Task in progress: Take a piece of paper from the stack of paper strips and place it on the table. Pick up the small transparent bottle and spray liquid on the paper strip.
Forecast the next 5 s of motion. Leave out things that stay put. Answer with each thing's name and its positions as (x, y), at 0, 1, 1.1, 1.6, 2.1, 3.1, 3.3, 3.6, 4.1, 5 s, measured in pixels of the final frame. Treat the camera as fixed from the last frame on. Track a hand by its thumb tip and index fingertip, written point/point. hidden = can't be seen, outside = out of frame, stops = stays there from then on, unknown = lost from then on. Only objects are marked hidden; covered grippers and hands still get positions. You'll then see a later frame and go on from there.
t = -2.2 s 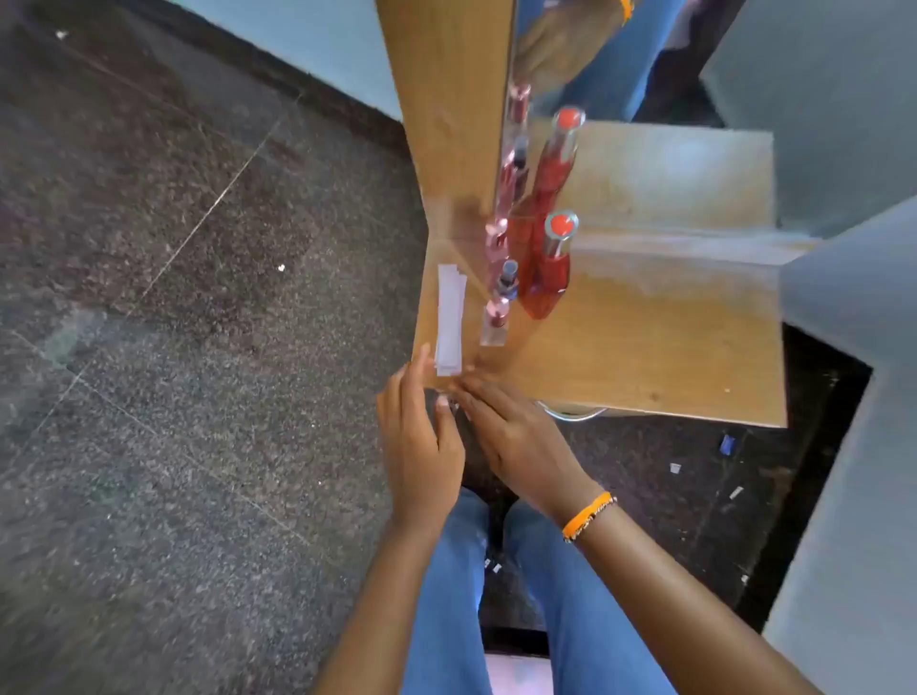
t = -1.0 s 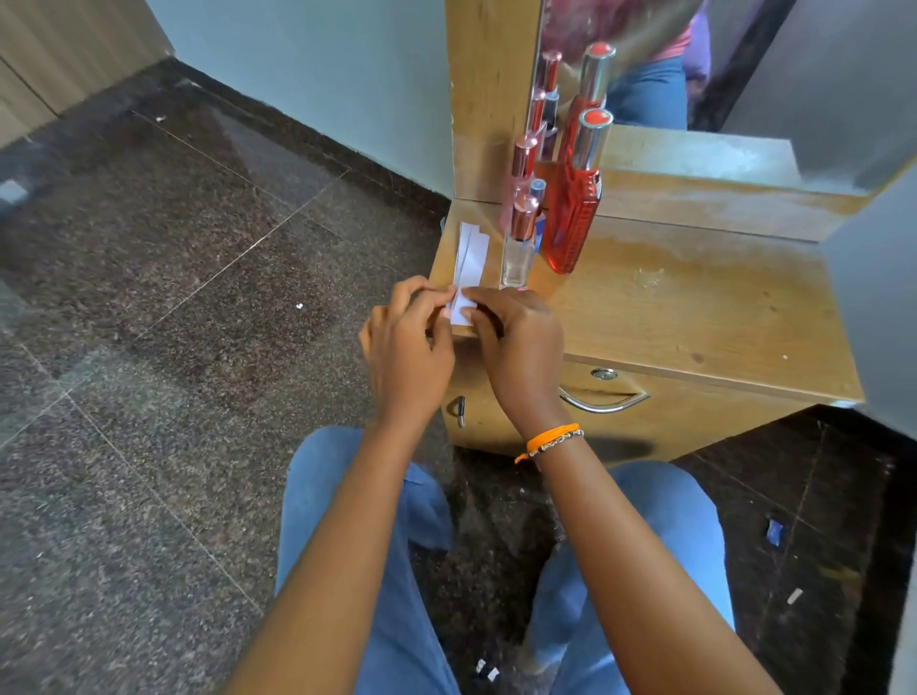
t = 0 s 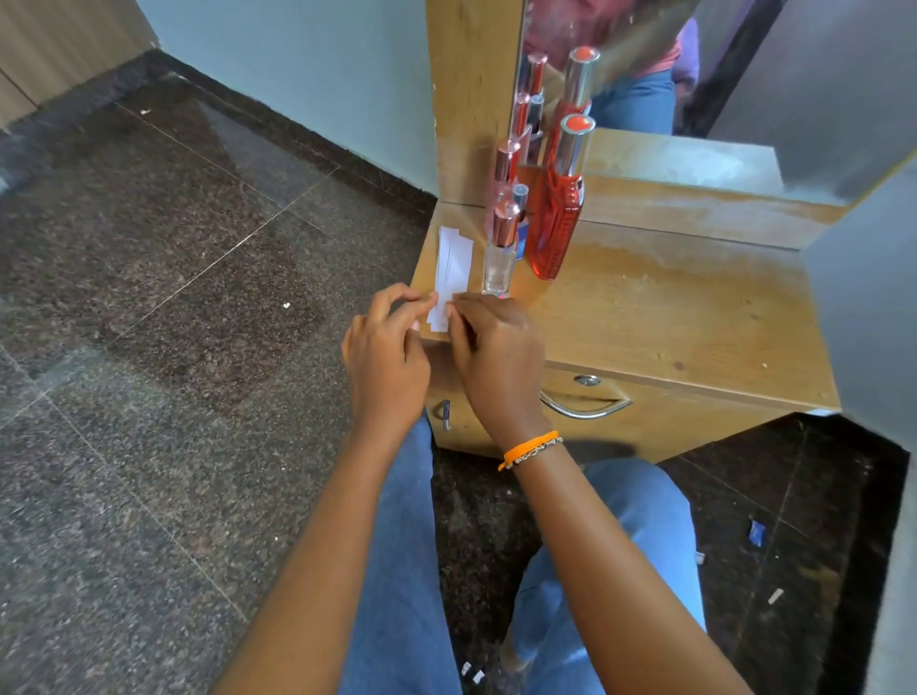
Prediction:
white paper strip: (454, 281) (519, 311) (547, 322) (588, 308) (598, 291) (598, 291) (598, 291) (598, 314) (590, 349) (601, 344)
small clear glass bottle: (497, 269) (497, 269) (497, 269) (497, 269) (527, 282) (602, 307) (619, 327) (656, 332) (631, 322) (623, 352)
rose-gold bottle cap: (504, 224) (504, 224) (504, 224) (504, 224) (554, 252) (696, 306) stops
left hand: (408, 328)/(437, 295) (513, 321)/(525, 341) (546, 334)/(549, 359) (517, 279)/(482, 216) (550, 283)/(542, 252) (616, 306)/(612, 265) (600, 301)/(610, 276) (592, 314)/(583, 279) (577, 321)/(592, 290) (597, 315)/(592, 310)
right hand: (458, 309)/(452, 318) (541, 319)/(560, 308) (551, 317)/(587, 309) (585, 306)/(601, 297) (559, 247)/(572, 229) (591, 332)/(621, 263) (605, 341)/(657, 275) (640, 341)/(706, 273) (616, 326)/(671, 254) (612, 347)/(649, 292)

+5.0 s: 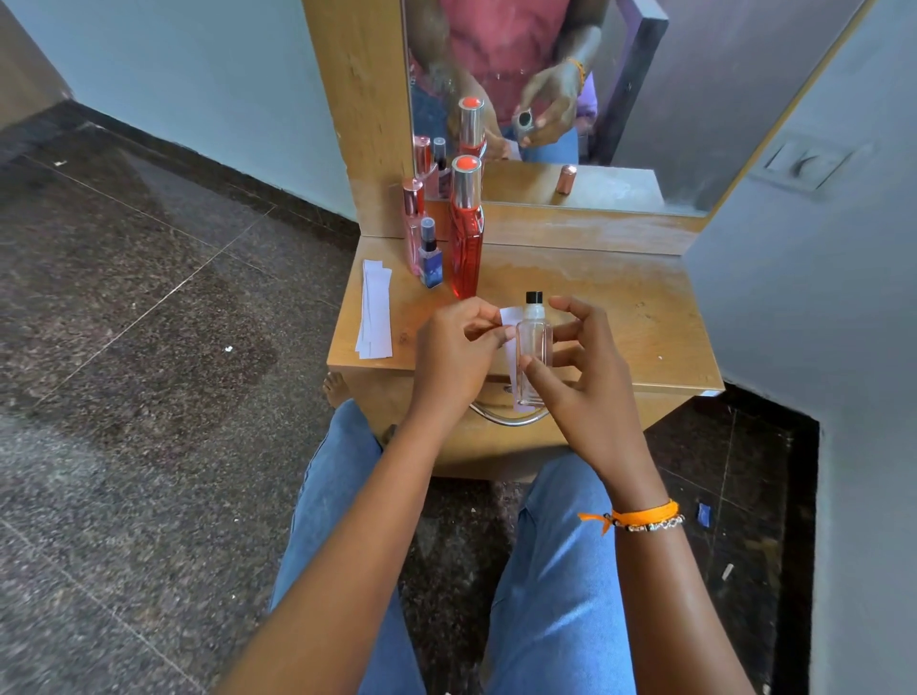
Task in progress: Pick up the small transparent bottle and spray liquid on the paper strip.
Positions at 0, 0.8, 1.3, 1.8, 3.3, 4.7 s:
white paper strip: (512, 353) (504, 362) (506, 350) (505, 351) (510, 318) (501, 308)
small clear glass bottle: (533, 358) (562, 363) (547, 343) (545, 346) (562, 336) (527, 338)
rose-gold bottle cap: (589, 311) (589, 311) (589, 311) (589, 311) hidden (574, 271)
left hand: (512, 327)/(507, 323) (503, 317)/(512, 308) (511, 315)/(513, 298) (511, 318)/(512, 305) (512, 324)/(512, 294) (520, 350)/(530, 292)
right hand: (524, 355)/(547, 302) (569, 337)/(539, 299) (517, 349)/(527, 293) (521, 353)/(525, 296) (539, 345)/(543, 288) (562, 286)/(574, 246)

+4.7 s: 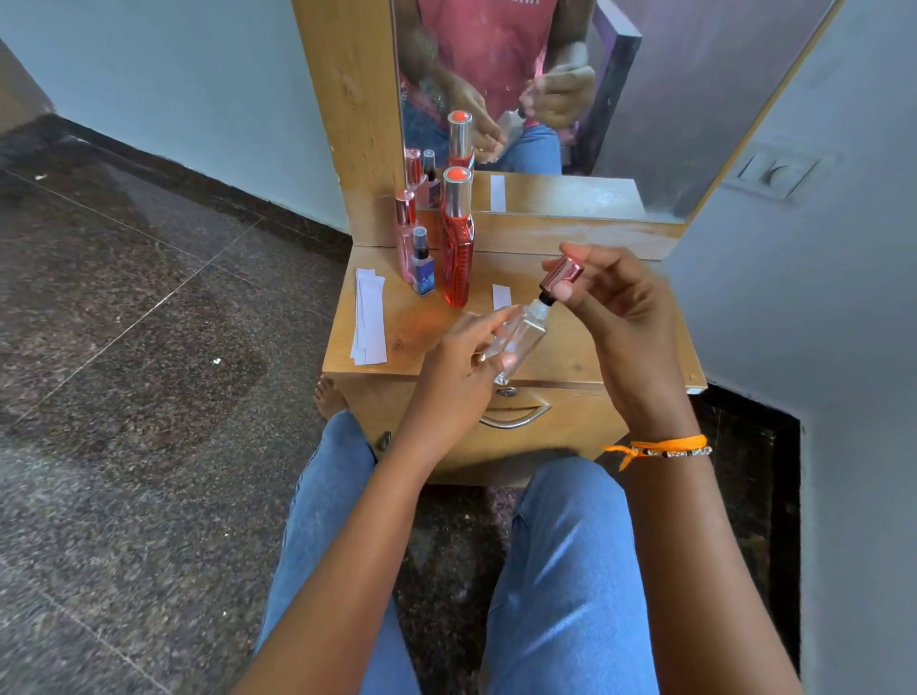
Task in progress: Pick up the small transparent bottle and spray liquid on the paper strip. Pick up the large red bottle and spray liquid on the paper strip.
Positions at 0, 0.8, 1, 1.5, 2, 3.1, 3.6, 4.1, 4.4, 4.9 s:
white paper strip: hidden hidden hidden hidden hidden (351, 305) (389, 313) (545, 336) (562, 360) (562, 360)
small clear glass bottle: (519, 341) (523, 336) (530, 292) (509, 272) stops
rose-gold bottle cap: (562, 275) (550, 296) (556, 250) (522, 235) stops
large red perfume bottle: (456, 259) (456, 259) (456, 259) (456, 259) (456, 259) (456, 259) (456, 259) (456, 259) (456, 259) (454, 236)
left hand: (512, 353)/(521, 297) (530, 349)/(513, 305) (495, 339)/(499, 305) (456, 326)/(470, 304) (393, 322)/(407, 303) (365, 335)/(357, 299) (375, 319)/(373, 289) (472, 337)/(478, 309) (455, 323)/(461, 293) (429, 308)/(439, 276)
right hand: (551, 290)/(561, 252) (517, 344)/(518, 308) (526, 295)/(529, 261) (505, 274)/(509, 238) (472, 300)/(470, 294) (385, 301)/(383, 317) (423, 311)/(426, 306) (555, 331)/(552, 324) (513, 281)/(516, 270) (448, 230)/(466, 215)

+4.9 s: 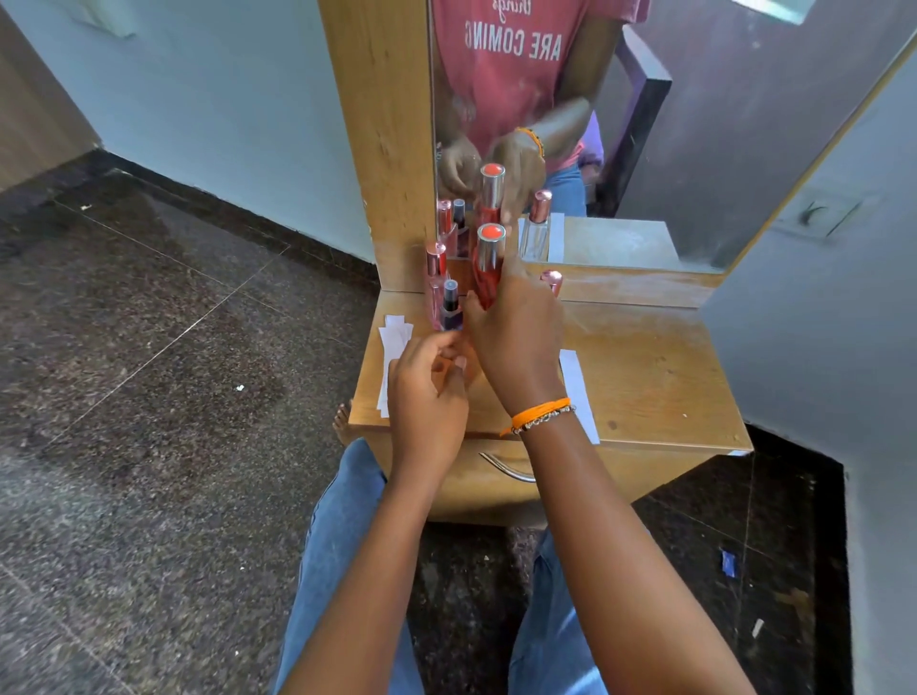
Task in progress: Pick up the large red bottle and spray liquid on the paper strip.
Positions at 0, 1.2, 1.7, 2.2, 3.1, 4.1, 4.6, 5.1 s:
white paper strip: (579, 396) (579, 396) (579, 396) (579, 396) (586, 401) (593, 410) (571, 409) (566, 426)
large red perfume bottle: (484, 289) (553, 451) (551, 448) (534, 403) (642, 428) (684, 434) (693, 457) (626, 418)
silver cap with red top: (490, 246) (626, 385) (631, 372) (658, 380) hidden hidden hidden hidden
left hand: (457, 362)/(469, 331) (559, 520)/(594, 425) (567, 518)/(600, 432) (570, 451)/(546, 352) (561, 374)/(570, 348) (581, 398)/(588, 388) (561, 380)/(567, 368) (569, 402)/(568, 368)
right hand: (479, 284)/(497, 269) (637, 247)/(626, 321) (654, 227)/(663, 277) (641, 388)/(649, 361) (654, 400)/(664, 319) (715, 398)/(685, 324) (718, 417)/(725, 342) (600, 430)/(598, 342)

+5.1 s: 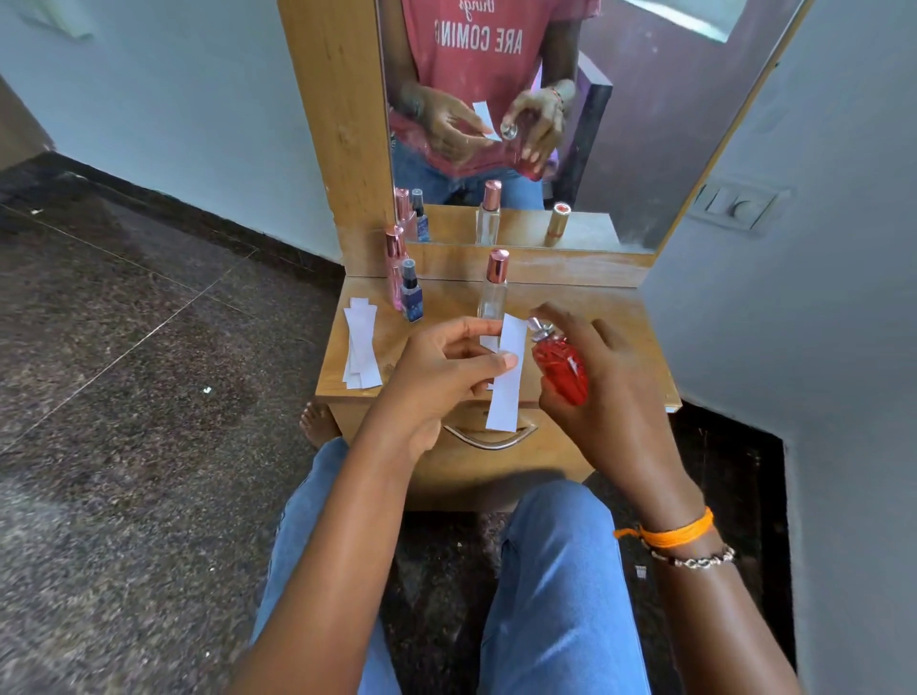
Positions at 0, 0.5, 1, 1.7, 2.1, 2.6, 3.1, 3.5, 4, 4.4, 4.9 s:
white paper strip: (507, 373) (510, 381) (516, 378) (514, 375) (524, 357) (522, 370) stops
large red perfume bottle: (562, 368) (558, 370) (577, 368) (571, 385) (582, 379) (559, 376) (543, 373) (536, 382) (528, 388) (529, 367) (577, 324)
silver cap with red top: hidden hidden hidden hidden (597, 336) (601, 328) (604, 321) (568, 306) (558, 312) (563, 298) (616, 257)
left hand: (513, 358)/(513, 329) (519, 367)/(518, 330) (524, 360)/(513, 334) (515, 380)/(511, 350) (526, 364)/(521, 333) (561, 380)/(562, 342) (556, 379)/(540, 334) (542, 391)/(531, 340) (530, 387)/(523, 345) (538, 369)/(523, 324) (489, 327)/(493, 308)
right hand: (542, 383)/(536, 302) (539, 380)/(527, 305) (553, 378)/(556, 305) (544, 378)/(558, 318) (552, 368)/(574, 309) (571, 333)/(601, 294) (589, 330)/(586, 309) (569, 317)/(552, 271) (551, 322)/(542, 285) (545, 306)/(565, 251) (569, 323)/(600, 314)

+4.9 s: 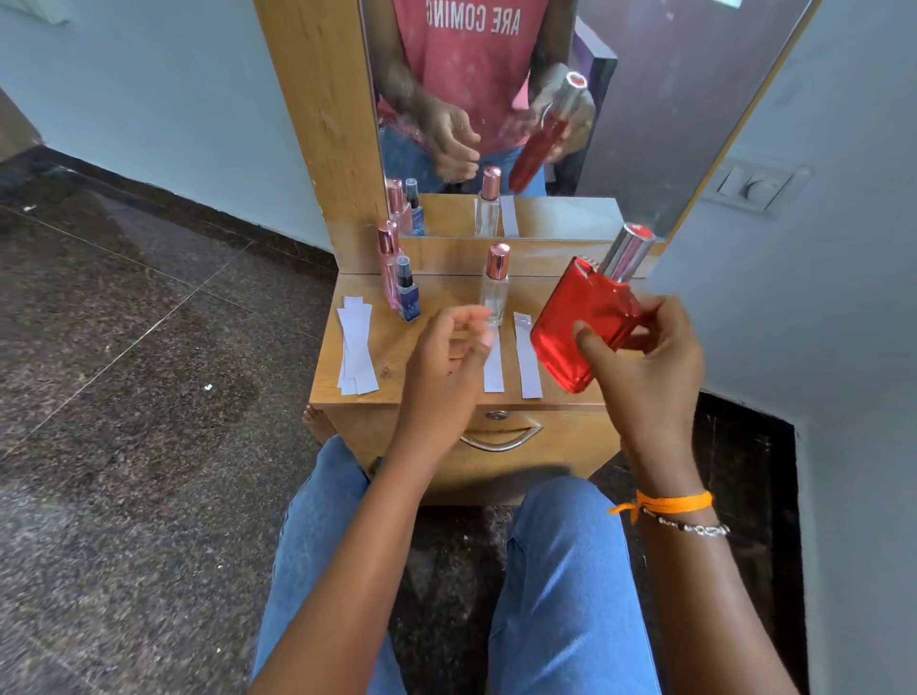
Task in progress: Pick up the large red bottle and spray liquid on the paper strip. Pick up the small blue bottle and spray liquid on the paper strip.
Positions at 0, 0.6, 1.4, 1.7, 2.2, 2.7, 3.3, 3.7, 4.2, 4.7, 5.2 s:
white paper strip: hidden hidden (354, 349) (349, 343) (353, 341) (409, 354) (447, 365) (451, 395) stops
large red perfume bottle: (585, 325) (534, 290) (524, 298) stops
silver cap with red top: (626, 252) (549, 239) stops
small blue spray bottle: (408, 298) (408, 298) (408, 298) (408, 298) (408, 298) (408, 298) (408, 298) (408, 298) (416, 333) (460, 352) (474, 390)
small clear plastic cap: (403, 267) (403, 267) (403, 267) (403, 267) (403, 267) (403, 267) (403, 267) (403, 267) (420, 303) (471, 321) hidden
left hand: (489, 330)/(493, 308) (463, 341)/(481, 336) (352, 362)/(340, 331) (351, 371)/(342, 331) (354, 364)/(341, 332) (369, 355)/(362, 329) (418, 364)/(433, 352) (387, 348)/(405, 331) (412, 316)/(435, 299) (458, 331)/(489, 335) (476, 360)/(504, 361)
right hand: (576, 324)/(609, 314) (517, 294)/(552, 290) (360, 332)/(376, 338) (359, 334)/(363, 335) (369, 331)/(369, 326) (416, 342)/(430, 338) (466, 371)/(453, 353) (402, 302)/(417, 277) (413, 345)/(414, 339) (459, 323)/(465, 323) (561, 351)/(546, 340)

